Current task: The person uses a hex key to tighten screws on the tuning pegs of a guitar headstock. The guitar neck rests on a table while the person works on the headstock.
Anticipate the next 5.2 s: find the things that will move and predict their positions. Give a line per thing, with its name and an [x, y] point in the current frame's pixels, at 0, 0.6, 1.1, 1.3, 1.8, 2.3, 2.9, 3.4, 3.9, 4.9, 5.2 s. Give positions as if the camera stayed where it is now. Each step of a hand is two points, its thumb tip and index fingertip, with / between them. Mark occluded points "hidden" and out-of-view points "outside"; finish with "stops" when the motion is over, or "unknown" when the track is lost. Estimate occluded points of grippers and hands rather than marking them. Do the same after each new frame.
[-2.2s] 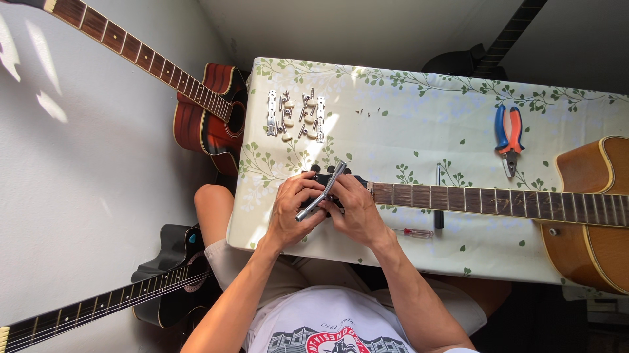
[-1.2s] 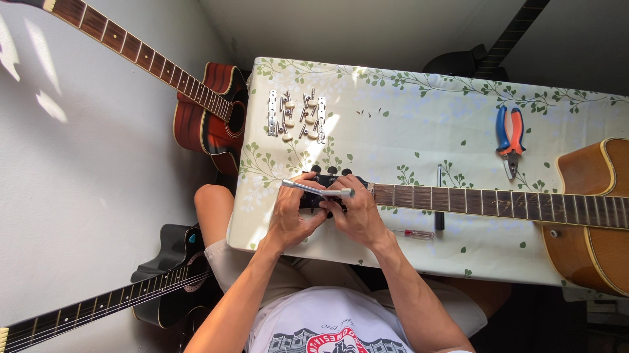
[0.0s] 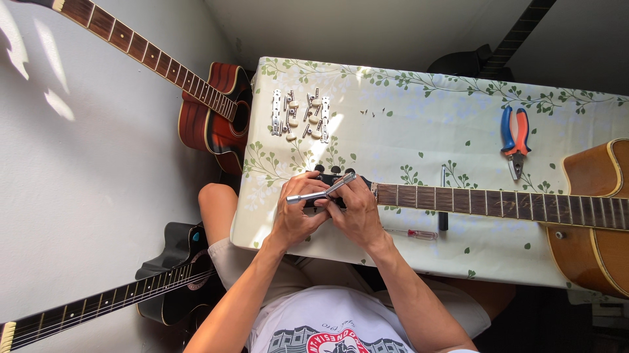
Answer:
right hand: [322, 199]/[333, 201] [326, 196]/[325, 196] [326, 197]/[327, 196] [324, 196]/[325, 197] [321, 196]/[330, 198] [326, 196]/[329, 196] [321, 198]/[324, 188] [324, 195]/[327, 194] [324, 197]/[334, 199] stops

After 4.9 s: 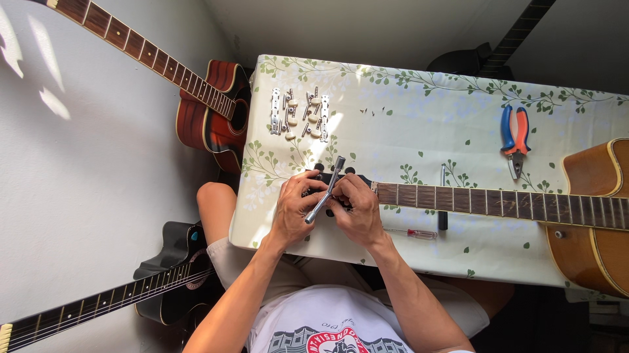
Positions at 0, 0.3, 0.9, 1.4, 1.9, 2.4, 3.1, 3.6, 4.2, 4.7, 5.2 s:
silver Y-shaped socket wrench: [328, 193] [328, 193] [328, 193] [327, 193] [327, 193] [327, 193] [327, 193] [328, 194] [377, 188] [375, 191] [357, 193]
right hand: [327, 197]/[333, 199] [326, 197]/[334, 198] [324, 196]/[325, 195] [323, 195]/[327, 195] [321, 195]/[330, 199] [323, 197]/[324, 196] [322, 197]/[331, 200] [319, 196]/[322, 198] [377, 191]/[377, 183] [376, 195]/[376, 187] [359, 192]/[354, 198]

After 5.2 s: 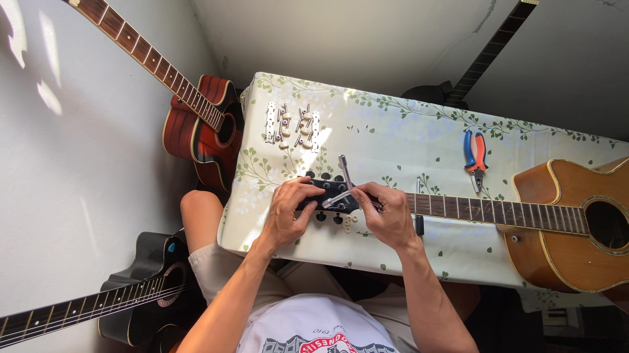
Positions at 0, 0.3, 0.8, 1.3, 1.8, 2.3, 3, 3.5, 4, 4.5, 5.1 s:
silver Y-shaped socket wrench: [352, 191] [330, 190] [320, 197] [319, 190] [322, 196] stops
left hand: [316, 203]/[324, 194] [315, 207]/[323, 194] [313, 208]/[320, 199] [321, 209]/[325, 200] [324, 207]/[325, 204] [320, 203]/[323, 207] [328, 206]/[319, 201] [324, 207]/[323, 203] [326, 211]/[323, 199] [323, 206]/[323, 203] [325, 209]/[320, 198]
right hand: [355, 191]/[349, 196] [338, 190]/[338, 196] [320, 194]/[329, 197] [325, 196]/[335, 198] [344, 170]/[339, 188] [321, 200]/[318, 201] [318, 204]/[323, 199] stops

